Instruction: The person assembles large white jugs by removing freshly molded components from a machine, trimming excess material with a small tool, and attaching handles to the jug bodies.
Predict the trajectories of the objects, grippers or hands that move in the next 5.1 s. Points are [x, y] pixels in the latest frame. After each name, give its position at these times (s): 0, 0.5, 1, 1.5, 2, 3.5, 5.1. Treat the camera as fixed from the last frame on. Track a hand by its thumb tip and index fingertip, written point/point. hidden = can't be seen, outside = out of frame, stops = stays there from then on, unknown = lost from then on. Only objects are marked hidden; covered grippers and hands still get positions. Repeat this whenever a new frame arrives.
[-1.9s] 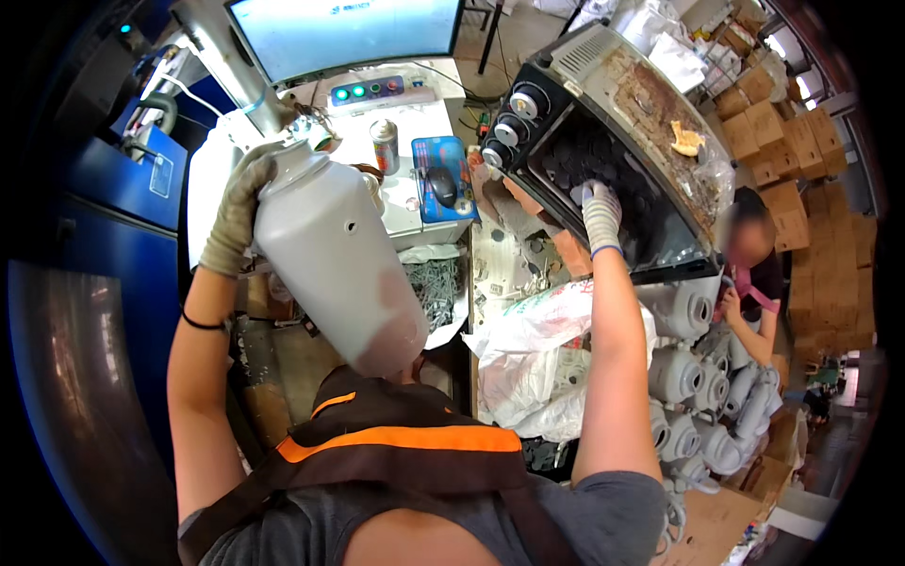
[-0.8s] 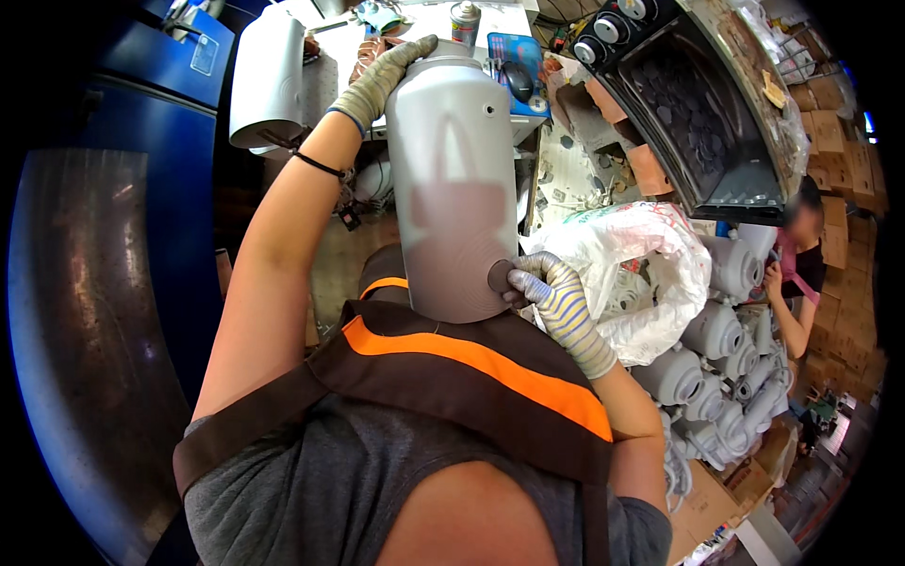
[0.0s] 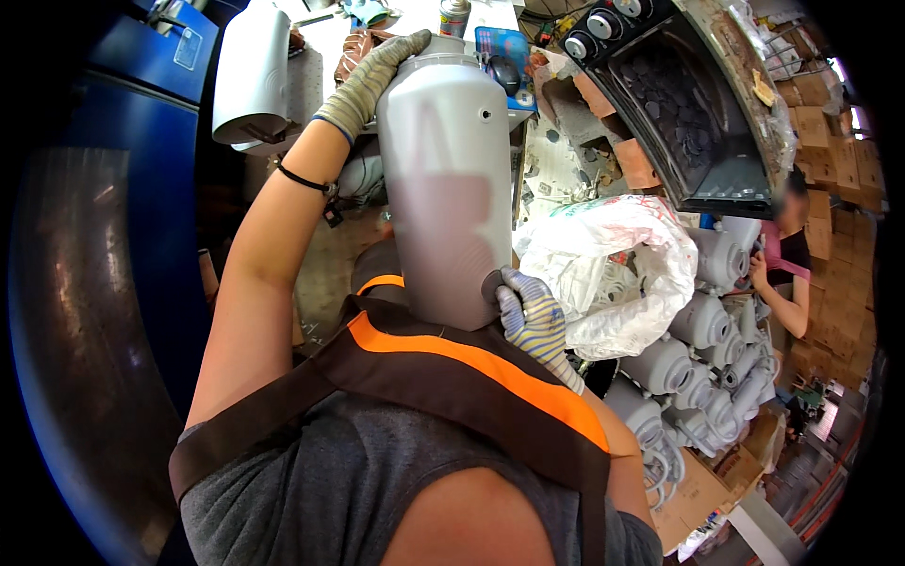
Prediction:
light grey plastic jug body: [447, 188] [439, 186] [427, 154] [421, 155] [420, 174] [354, 202] [282, 27]
light grey plastic jug body: [252, 76] [252, 76] [252, 76] [252, 76] [252, 76] [252, 76] [158, 107]
small dark grey disc: [493, 286] [495, 283] [491, 294] [479, 285] [489, 271] [460, 278] hidden
left hand: [428, 36]/[438, 48] [395, 38]/[410, 43] [327, 11]/[372, 3] [312, 19]/[357, 12] [330, 33]/[366, 32] [243, 76]/[291, 57] [162, 167]/[169, 156]
right hand: [501, 291]/[506, 271] [508, 275]/[492, 247] [507, 278]/[490, 251] [499, 281]/[492, 242] [497, 281]/[495, 238] [470, 280]/[459, 268] [373, 93]/[383, 77]

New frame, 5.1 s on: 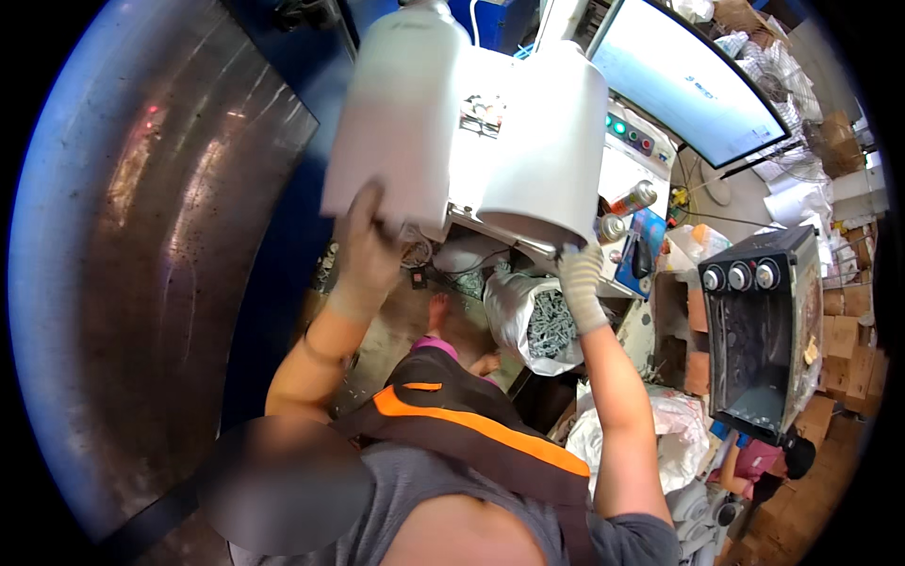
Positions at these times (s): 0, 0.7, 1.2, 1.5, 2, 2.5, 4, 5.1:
light grey plastic jug body: [547, 146] [470, 133] stops
light grey plastic jug body: [396, 120] [372, 302] [366, 279] [437, 297] [551, 370] [641, 483] [657, 509] [639, 506]
curved grey plastic jug handle: hidden hidden hidden hidden hidden hidden [706, 499] [699, 474]
left hand: [376, 193]/[381, 181] [362, 314]/[368, 317] [352, 277]/[359, 278] [436, 315]/[450, 325] [580, 240]/[582, 254] [688, 465]/[708, 447] [654, 503]/[685, 484] [665, 478]/[656, 479]
right hand: [563, 239]/[574, 228] [482, 216]/[498, 206] [463, 266]/[473, 247] [476, 330]/[481, 315] [571, 441]/[592, 419] outside [641, 529]/[673, 521] [645, 526]/[652, 539]

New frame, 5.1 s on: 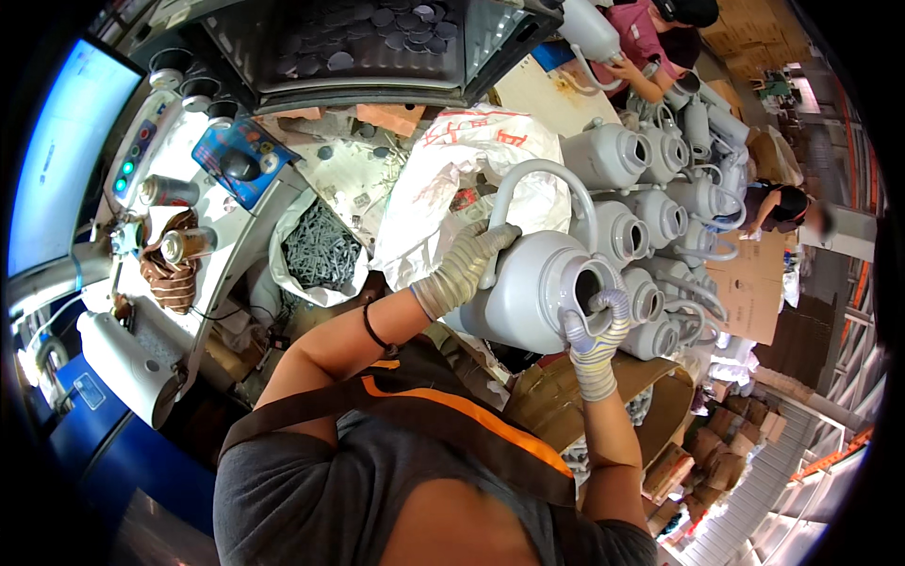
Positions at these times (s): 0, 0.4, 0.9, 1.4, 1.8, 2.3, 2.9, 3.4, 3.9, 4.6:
light grey plastic jug body: [530, 293] [676, 76] hidden hidden hidden hidden hidden hidden hidden hidden
light grey plastic jug body: hidden hidden hidden hidden hidden outside outside outside [169, 512] [165, 467]
curved grey plastic jug handle: [544, 167] outside hidden hidden hidden hidden hidden hidden hidden hidden
blue and steel sliding machine door: [149, 516] [149, 516] [149, 516] outside outside outside outside outside hidden outside
left hand: [513, 227]/[515, 232] [414, 260]/[419, 250] [141, 521]/[133, 518] unknown
right hand: [562, 309]/[597, 302] [724, 107]/[747, 92] [545, 80]/[546, 66] [248, 340]/[241, 328] [193, 499]/[192, 494] outside unknown

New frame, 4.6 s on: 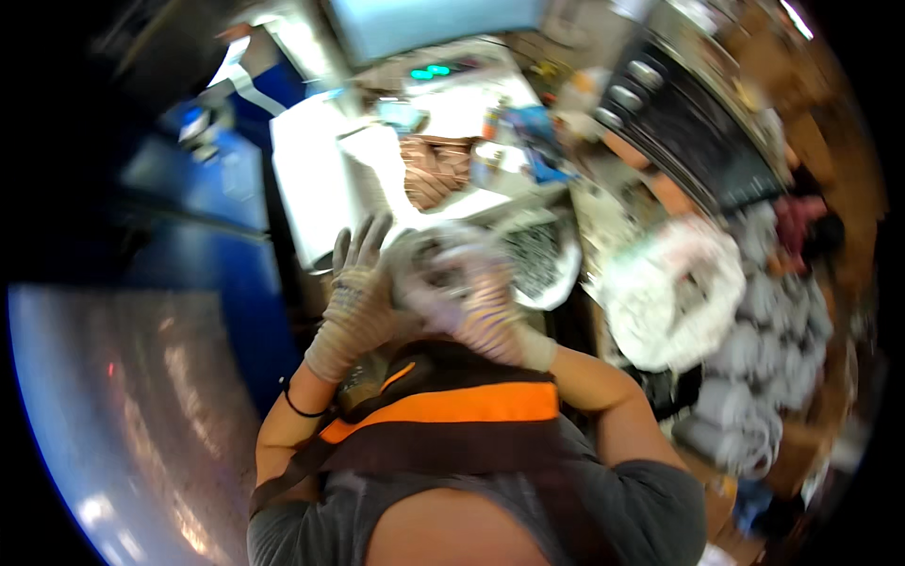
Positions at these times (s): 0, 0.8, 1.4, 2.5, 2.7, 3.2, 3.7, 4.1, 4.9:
light grey plastic jug body: [438, 276] [564, 315] [570, 301] [543, 279] [571, 246] [615, 234] [659, 222] [730, 252] [706, 288]
small red-handled trimming knife: hidden hidden [634, 309] [612, 342] [618, 322] [615, 321] [645, 320] [671, 267] hidden
left hand: [411, 297]/[385, 222] [564, 354]/[580, 304] [593, 336]/[610, 311] [587, 343]/[606, 303] [594, 323]/[620, 284] [602, 288]/[620, 259] [623, 259]/[643, 228] [685, 268]/[684, 246] [692, 309]/[696, 301]
right hand: [429, 296]/[454, 263] [667, 265]/[676, 266] [641, 317]/[642, 314] [626, 348]/[627, 366] [615, 324]/[612, 347] [623, 308]/[614, 329] [660, 306]/[647, 321] [657, 294]/[660, 293] [714, 296]/[719, 290]

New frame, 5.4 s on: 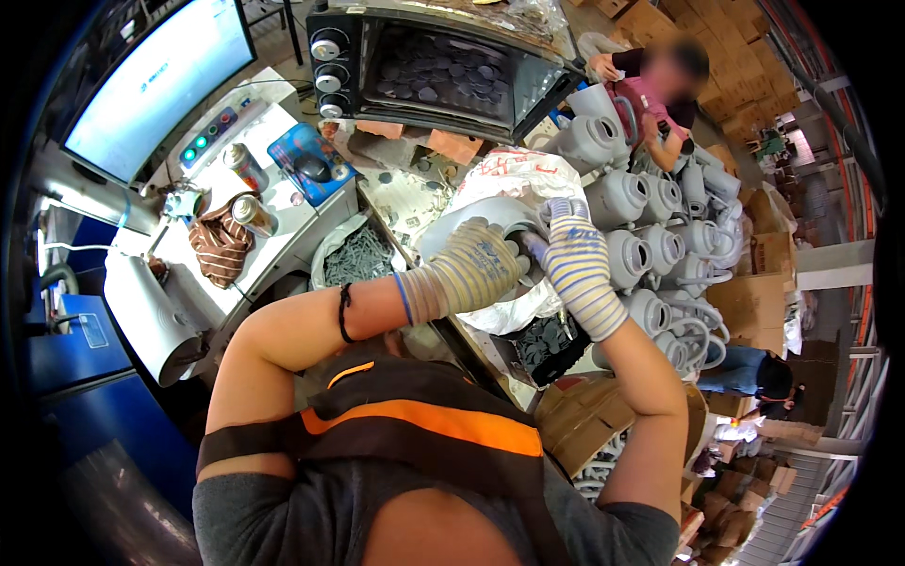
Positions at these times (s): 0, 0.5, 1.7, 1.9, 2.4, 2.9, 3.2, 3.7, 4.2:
light grey plastic jug body: [481, 243] [377, 200] [308, 303] [309, 311] [316, 310] [322, 313] [325, 315] [325, 326] [324, 317]
small dark grey disc: hidden hidden [410, 328] [416, 331] [420, 333] [426, 341] [425, 339] [428, 363] [430, 334]
left hand: [514, 285]/[506, 267] [362, 238]/[340, 214] [248, 172]/[269, 179] [249, 176]/[271, 182] [259, 177]/[279, 178] [259, 180]/[283, 179] [245, 189]/[269, 186] [256, 193]/[282, 187] [237, 189]/[251, 184]
right hand: [533, 234]/[550, 210] [445, 131]/[450, 128] [417, 320]/[413, 315] [424, 327]/[423, 322] [429, 330]/[426, 322] [434, 353]/[429, 330] [435, 360]/[429, 309] [431, 356]/[412, 310] [427, 323]/[415, 328]

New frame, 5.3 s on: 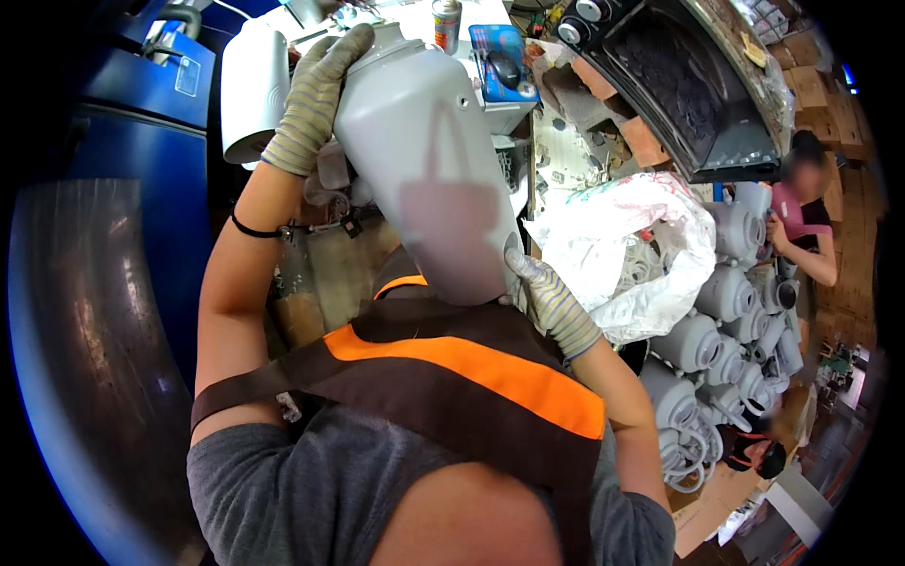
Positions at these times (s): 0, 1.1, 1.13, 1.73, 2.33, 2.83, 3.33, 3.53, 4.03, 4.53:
light grey plastic jug body: [256, 93] [175, 219] [182, 235] [232, 262] [264, 240] [397, 257] [601, 368] [610, 372] [654, 349] [656, 347]
light grey plastic jug body: [428, 170] [238, 59] [235, 67] [258, 85] stops
left hand: [361, 33]/[365, 34] [210, 273]/[221, 260] [215, 287]/[233, 274] [235, 284]/[247, 277] [263, 245]/[281, 240] [305, 161]/[314, 145] [650, 174]/[659, 195] [663, 185]/[670, 207] [674, 327]/[695, 298] [660, 323]/[683, 296]
right hand: [517, 249]/[498, 256] [326, 92]/[331, 79] [319, 97]/[322, 86] [333, 148]/[344, 124] [309, 273]/[323, 230] [491, 311]/[495, 271] [600, 435]/[616, 437] [602, 445]/[619, 441] [563, 495]/[553, 499] [550, 505]/[556, 509]

